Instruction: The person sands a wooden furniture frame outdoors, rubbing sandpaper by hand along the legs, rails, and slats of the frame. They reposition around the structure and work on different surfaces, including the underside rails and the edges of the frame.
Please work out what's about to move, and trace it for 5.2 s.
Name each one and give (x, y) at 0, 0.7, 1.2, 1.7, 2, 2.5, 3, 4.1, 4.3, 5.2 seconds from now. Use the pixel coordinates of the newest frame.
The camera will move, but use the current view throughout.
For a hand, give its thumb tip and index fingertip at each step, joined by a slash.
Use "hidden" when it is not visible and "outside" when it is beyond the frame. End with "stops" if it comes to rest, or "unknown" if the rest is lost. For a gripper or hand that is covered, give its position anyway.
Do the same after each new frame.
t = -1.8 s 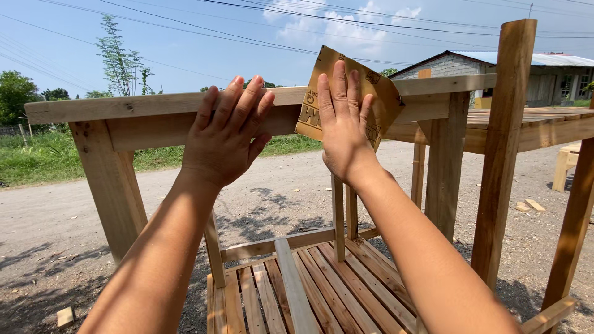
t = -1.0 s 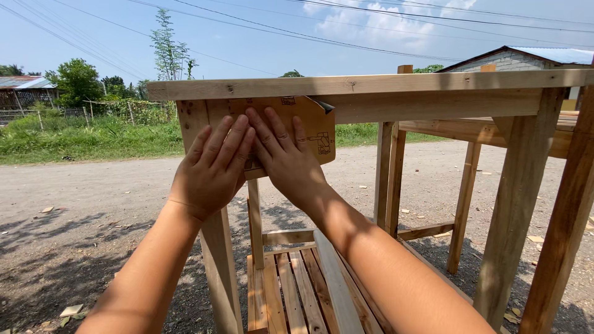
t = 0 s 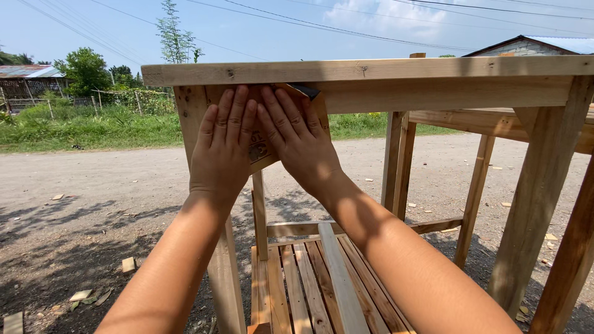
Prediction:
yellow sandpaper sheet: (271, 125) (454, 125) (477, 125) (298, 134) (259, 131) (278, 136) (466, 126) (268, 132) (228, 145) (228, 211)
left hand: (249, 138)/(247, 98) (426, 145)/(456, 101) (441, 152)/(502, 108) (277, 146)/(301, 113) (232, 150)/(239, 110) (268, 152)/(260, 116) (454, 149)/(482, 108) (245, 137)/(259, 101) (194, 157)/(199, 118) (201, 209)/(210, 174)
right hand: (279, 138)/(257, 105) (462, 134)/(466, 94) (487, 139)/(517, 99) (314, 146)/(313, 109) (268, 145)/(249, 107) (296, 141)/(277, 111) (485, 141)/(492, 103) (283, 147)/(267, 109) (235, 165)/(210, 127) (231, 213)/(211, 178)

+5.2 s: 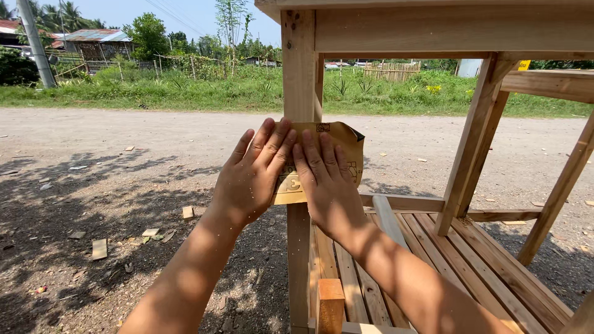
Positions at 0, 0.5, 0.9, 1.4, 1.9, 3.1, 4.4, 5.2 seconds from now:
yellow sandpaper sheet: (311, 161) (308, 179) (295, 188) (296, 129) (307, 139) (308, 184) (308, 259) (311, 245)
left hand: (285, 156)/(296, 121) (286, 175)/(297, 140) (300, 205)/(296, 173) (296, 182)/(305, 170) (294, 158)/(306, 150) (276, 189)/(304, 179) (280, 248)/(305, 244) (291, 252)/(308, 250)
right hand: (311, 165)/(297, 125) (314, 193)/(301, 157) (298, 209)/(310, 162) (284, 170)/(308, 124) (292, 154)/(320, 118) (297, 192)/(330, 165) (300, 271)/(326, 252) (299, 257)/(330, 235)

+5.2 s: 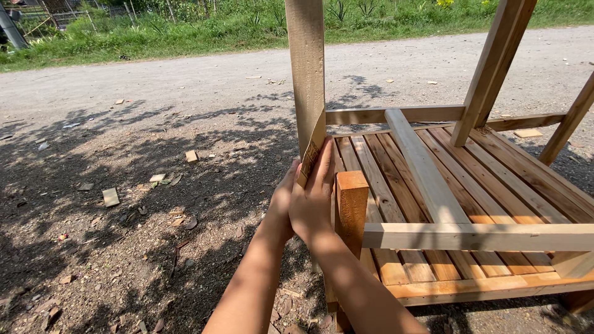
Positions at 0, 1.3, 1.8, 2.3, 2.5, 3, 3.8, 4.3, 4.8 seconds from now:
yellow sandpaper sheet: (314, 150) (510, 242) (544, 251) (549, 253) (463, 255) (473, 254) (572, 258) (511, 253) (521, 244)
left hand: (293, 166)/(311, 164) (427, 238)/(406, 238) (417, 230)/(396, 241) (414, 227)/(396, 234) (412, 227)/(394, 235) (409, 226)/(396, 231) (409, 227)/(397, 233) (440, 242)/(441, 215) (503, 245)/(504, 214)
right hand: (301, 165)/(335, 138) (506, 260)/(483, 211) (534, 261)/(534, 223) (530, 263)/(534, 222) (438, 252)/(442, 223) (448, 254)/(446, 223) (534, 254)/(535, 222) (483, 255)/(472, 220) (522, 265)/(519, 224)

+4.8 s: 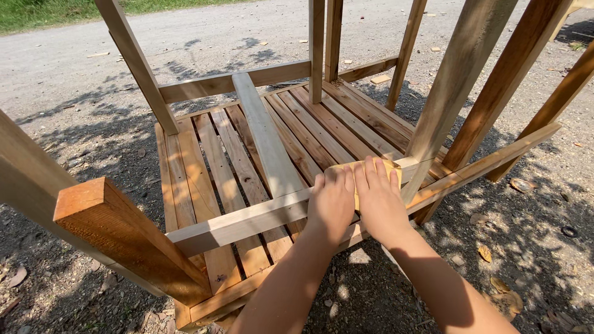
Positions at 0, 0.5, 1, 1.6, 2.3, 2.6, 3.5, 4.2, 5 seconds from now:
yellow sandpaper sheet: (362, 181) (353, 177) (352, 179) (373, 175) (390, 187) (388, 178) (357, 194) (398, 179) (407, 179)
left hand: (349, 186)/(346, 159) (350, 190)/(339, 161) (349, 188)/(340, 162) (377, 178)/(374, 147) (318, 220)/(308, 169) (309, 217)/(308, 174) (302, 213)/(297, 161) (285, 212)/(296, 166) (292, 213)/(300, 161)
right hand: (367, 197)/(359, 164) (356, 193)/(348, 167) (358, 187)/(351, 164) (386, 180)/(381, 156) (361, 197)/(356, 161) (365, 203)/(351, 163) (345, 198)/(343, 166) (375, 196)/(381, 158) (381, 188)/(379, 152)

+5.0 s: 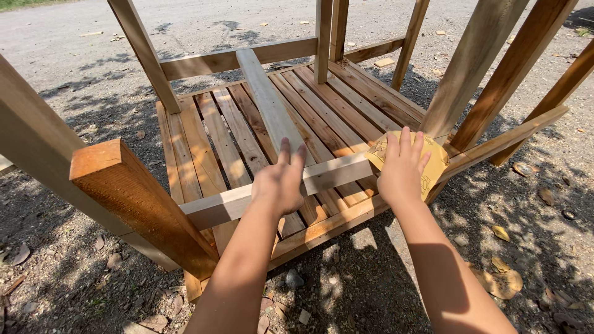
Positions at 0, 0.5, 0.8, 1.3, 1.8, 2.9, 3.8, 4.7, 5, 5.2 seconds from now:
yellow sandpaper sheet: (408, 164) (377, 160) (356, 174) (388, 161) (408, 160) (375, 159) (398, 163) (401, 162) (352, 173) (405, 163)
left hand: (291, 197)/(300, 144) (302, 188)/(299, 149) (300, 185)/(301, 157) (313, 170)/(309, 148) (315, 179)/(316, 171) (320, 173)/(320, 167) (313, 164)/(316, 170) (311, 164)/(312, 172) (309, 172)/(310, 169) (314, 173)/(311, 170)
right hand: (382, 173)/(381, 136) (368, 177)/(385, 139) (342, 166)/(374, 169) (388, 143)/(419, 151) (414, 137)/(404, 147) (364, 149)/(399, 153) (407, 148)/(383, 151) (418, 142)/(394, 142) (354, 158)/(381, 163) (422, 142)/(397, 141)

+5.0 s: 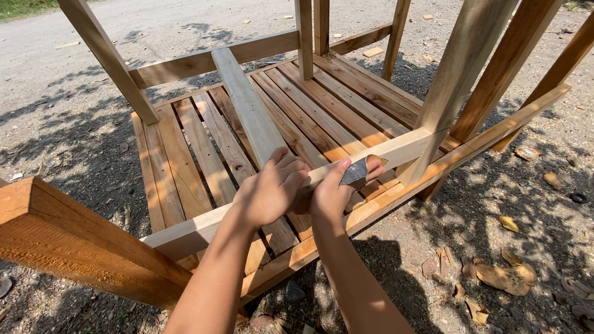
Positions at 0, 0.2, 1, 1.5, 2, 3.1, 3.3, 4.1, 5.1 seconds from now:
yellow sandpaper sheet: (347, 176) (404, 160) (335, 180) (338, 180) (334, 186) (344, 167) (405, 151) (330, 180) (323, 183)
right hand: (348, 161)/(377, 163) (421, 138)/(393, 136) (328, 168)/(362, 168) (335, 165)/(367, 162) (329, 176)/(358, 174) (341, 155)/(377, 147) (419, 126)/(411, 128) (321, 167)/(360, 155) (313, 174)/(354, 160)

